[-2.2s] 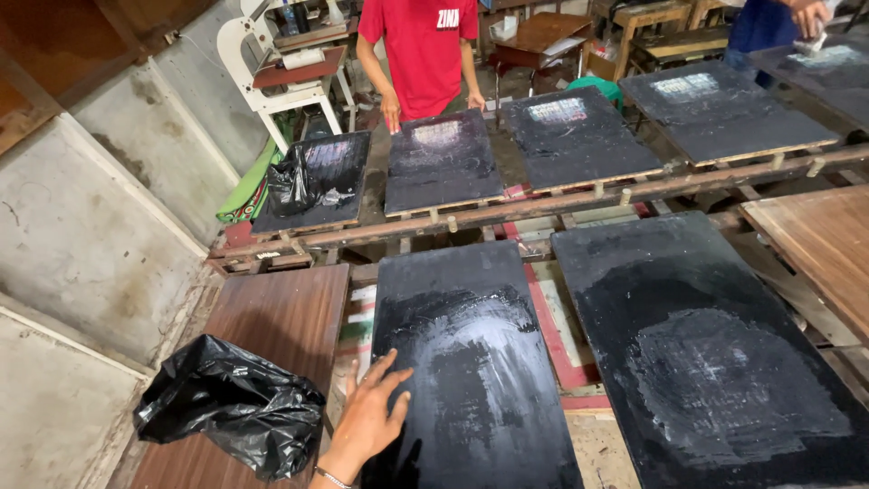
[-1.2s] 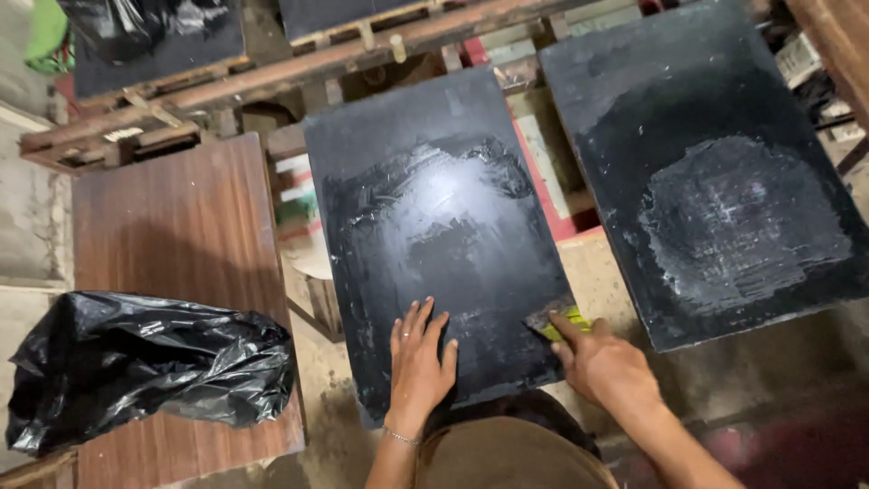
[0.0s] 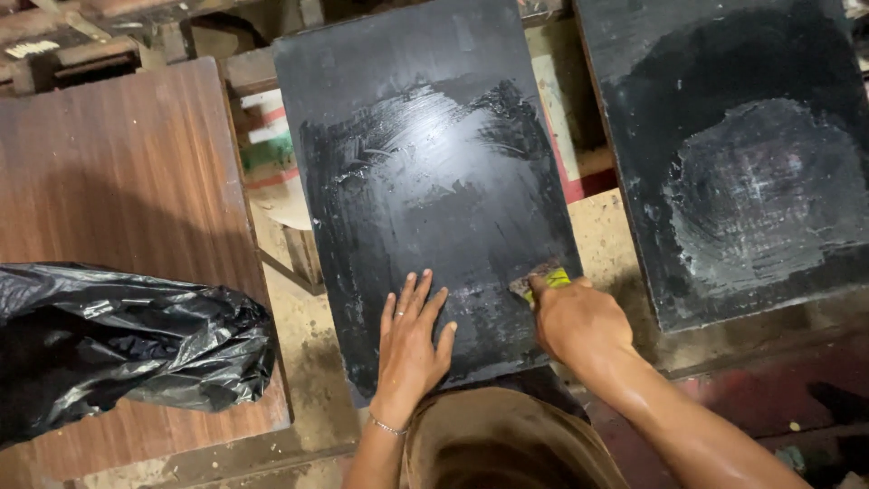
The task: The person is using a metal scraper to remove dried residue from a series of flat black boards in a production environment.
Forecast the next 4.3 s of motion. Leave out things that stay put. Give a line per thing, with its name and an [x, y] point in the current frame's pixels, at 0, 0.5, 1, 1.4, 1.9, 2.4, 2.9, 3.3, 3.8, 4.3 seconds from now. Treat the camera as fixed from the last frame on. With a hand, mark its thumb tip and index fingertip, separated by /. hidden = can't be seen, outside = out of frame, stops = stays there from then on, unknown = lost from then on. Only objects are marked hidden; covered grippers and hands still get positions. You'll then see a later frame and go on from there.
metal scraper with yellow-wrapped handle: [543, 284] [556, 294] [493, 220] [452, 181] [464, 165] [536, 326] [518, 284] [466, 206] [478, 279] [425, 296]
left hand: [452, 323]/[446, 290] [454, 331]/[448, 296] [449, 323]/[445, 289] [447, 325]/[443, 290] [442, 320]/[440, 288] [522, 342]/[534, 361] [508, 297]/[511, 316] [462, 218]/[477, 231] [471, 250]/[435, 209] [372, 298]/[374, 300]
right hand: [569, 308]/[539, 275] [548, 319]/[545, 303] [506, 244]/[499, 231] [450, 201]/[447, 172] [467, 184]/[457, 155] [534, 360]/[523, 316] [505, 305]/[499, 275] [451, 235]/[454, 219] [485, 311]/[473, 241] [437, 319]/[434, 246]

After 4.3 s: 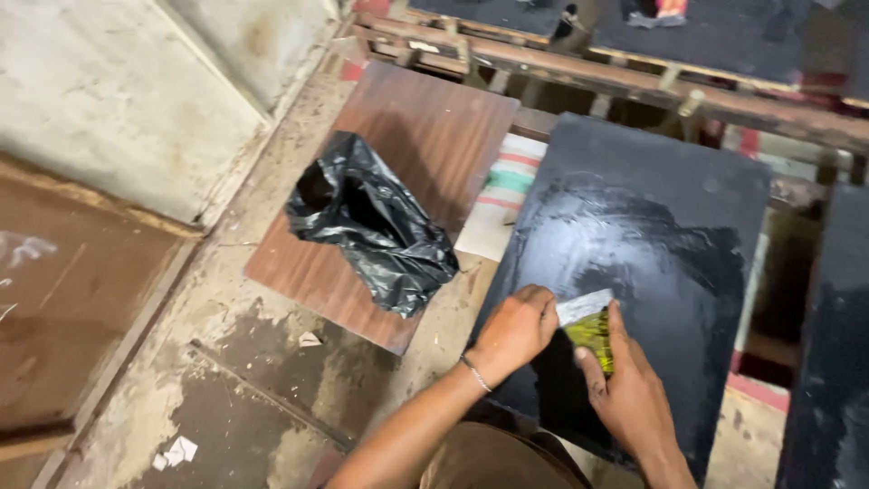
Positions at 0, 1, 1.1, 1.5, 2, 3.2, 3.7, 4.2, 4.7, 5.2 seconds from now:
metal scraper with yellow-wrapped handle: [589, 330] [679, 419] [647, 436] [629, 440] [638, 404] [655, 412] [646, 302] [631, 303] [671, 382] [743, 422]
left hand: [548, 305]/[545, 308] [447, 278]/[462, 268] [536, 359]/[534, 370] [618, 431]/[625, 443] [615, 405]/[635, 423] [631, 412]/[646, 433] [627, 315]/[639, 330] [636, 287]/[621, 271] [510, 297]/[530, 295] [366, 201]/[370, 206]
right hand: [589, 352]/[621, 301] [695, 427]/[675, 407] [675, 441]/[645, 420] [632, 473]/[655, 421] [640, 429]/[627, 390] [650, 443]/[649, 398] [637, 321]/[630, 290] [636, 336]/[644, 292] [659, 410]/[690, 362] [732, 439]/[767, 399]

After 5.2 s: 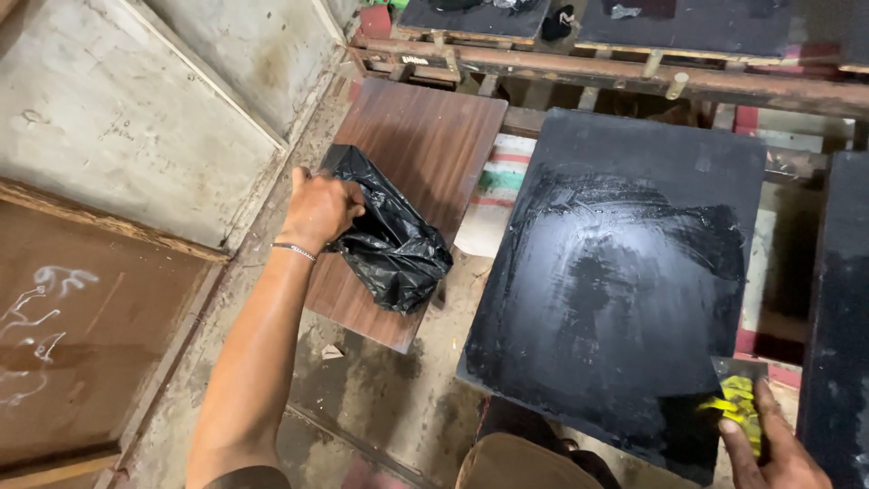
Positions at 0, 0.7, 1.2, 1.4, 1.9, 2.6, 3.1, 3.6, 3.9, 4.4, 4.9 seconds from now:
metal scraper with yellow-wrapped handle: [737, 401] [626, 431] [609, 373] [608, 345] [597, 279] [624, 439] [664, 423] [649, 475] [554, 421] [576, 414] [578, 394]
left hand: [355, 209]/[360, 214] [565, 415]/[581, 438] [592, 380]/[611, 395] [593, 353]/[611, 366] [590, 271]/[590, 287] [588, 405]/[578, 421] [362, 214]/[375, 215] [388, 224]/[399, 218] [538, 423]/[536, 447] [564, 417]/[560, 440] [570, 398]/[569, 425]
right hand: [727, 418]/[762, 376] [651, 478]/[618, 411] [614, 407]/[598, 361] [606, 374]/[593, 339] [592, 299]/[595, 265] [614, 478]/[635, 427] [645, 444]/[695, 399] outside/[652, 457] [560, 439]/[586, 411] [551, 419]/[568, 403] [554, 389]/[564, 386]

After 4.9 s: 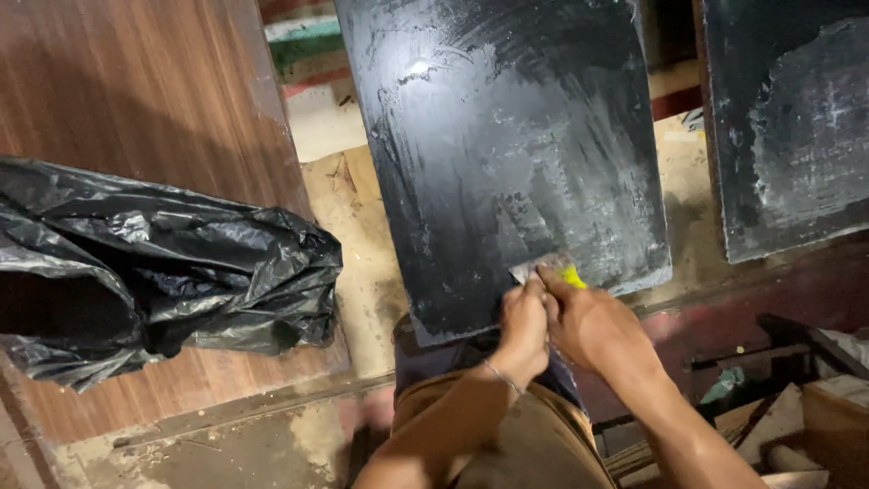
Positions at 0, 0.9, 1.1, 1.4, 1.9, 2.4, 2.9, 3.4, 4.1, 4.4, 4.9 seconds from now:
metal scraper with yellow-wrapped handle: [553, 276] [540, 257] [530, 224] [538, 234] [525, 206] [498, 138] [518, 220] [526, 192] [500, 120] [516, 129] [545, 149]
left hand: [537, 276]/[554, 305] [525, 253]/[547, 284] [513, 223]/[537, 257] [521, 239]/[542, 258] [513, 217]/[533, 224] [490, 141]/[498, 147] [502, 182]/[502, 181] [443, 192]/[441, 181] [452, 64]/[457, 56] [499, 80]/[494, 96] [311, 190]/[333, 178]
right hand: [543, 298]/[539, 280] [527, 283]/[531, 265] [516, 259]/[519, 235] [537, 272]/[531, 234] [534, 236]/[516, 196] [496, 161]/[489, 119] [519, 250]/[530, 183] [522, 219]/[516, 193] [502, 158]/[483, 116] [517, 172]/[499, 123] [538, 183]/[541, 116]

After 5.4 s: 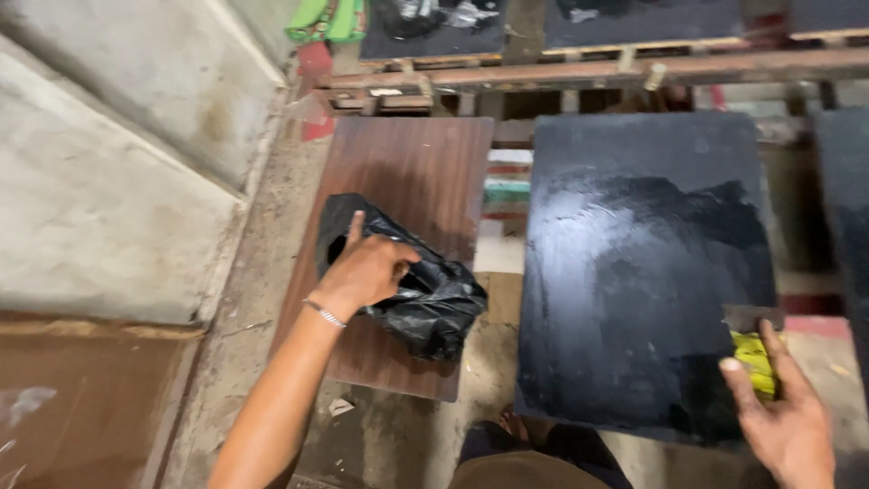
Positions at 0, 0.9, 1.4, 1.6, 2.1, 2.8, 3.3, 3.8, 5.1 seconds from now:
metal scraper with yellow-wrapped handle: [752, 353] [690, 418] [669, 348] [666, 366] [635, 390] [563, 403] [564, 223] [815, 474] [639, 429]
left hand: [402, 273]/[417, 264] [546, 374]/[558, 369] [517, 389]/[528, 388] [514, 398]/[528, 394] [511, 412]/[524, 408] [478, 419]/[491, 407] [478, 441]/[486, 423] [543, 473]/[551, 455] [560, 480]/[572, 470]
right hand: [732, 366]/[762, 326] [674, 442]/[673, 395] [663, 361]/[663, 336] [663, 384]/[656, 351] [616, 406]/[625, 369] [558, 429]/[553, 388] [563, 236]/[573, 212] outside/[795, 459] [656, 470]/[623, 428]

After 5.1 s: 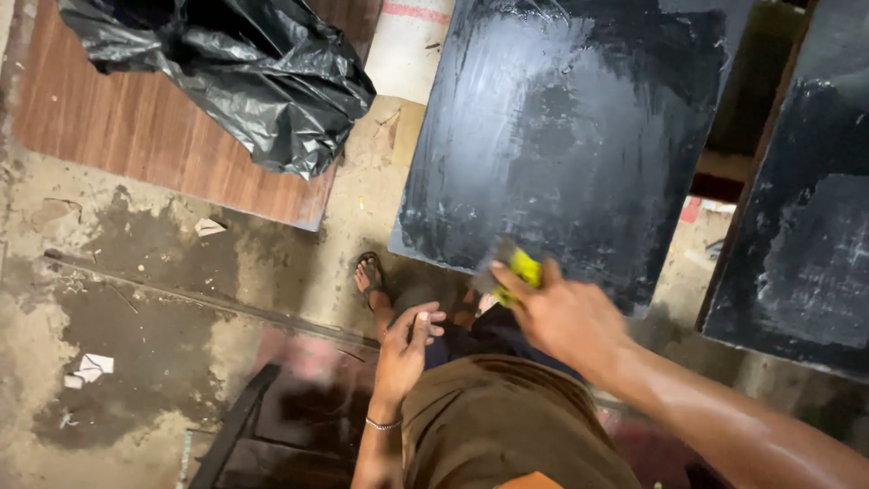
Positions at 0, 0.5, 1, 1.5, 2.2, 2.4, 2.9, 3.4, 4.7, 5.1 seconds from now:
metal scraper with yellow-wrapped handle: [513, 273] [438, 254] [410, 243] [434, 186] [519, 108] [480, 68] [575, 135] [613, 321] [676, 203] [721, 124]
left hand: [420, 313]/[436, 304] [343, 277]/[363, 272] [336, 258]/[356, 238] [388, 159]/[392, 136] [406, 56]/[422, 58] [244, 1]/[259, 28] [237, 16]/[225, 1] [201, 3]/outside unknown
right hand: [517, 311]/[497, 270] [431, 292]/[428, 249] [386, 262]/[410, 236] [414, 220]/[428, 173] [493, 140]/[521, 77] [464, 101]/[487, 32] [561, 161]/[589, 109] [586, 338]/[615, 308] [668, 211]/[674, 190] [703, 137]/[711, 108]

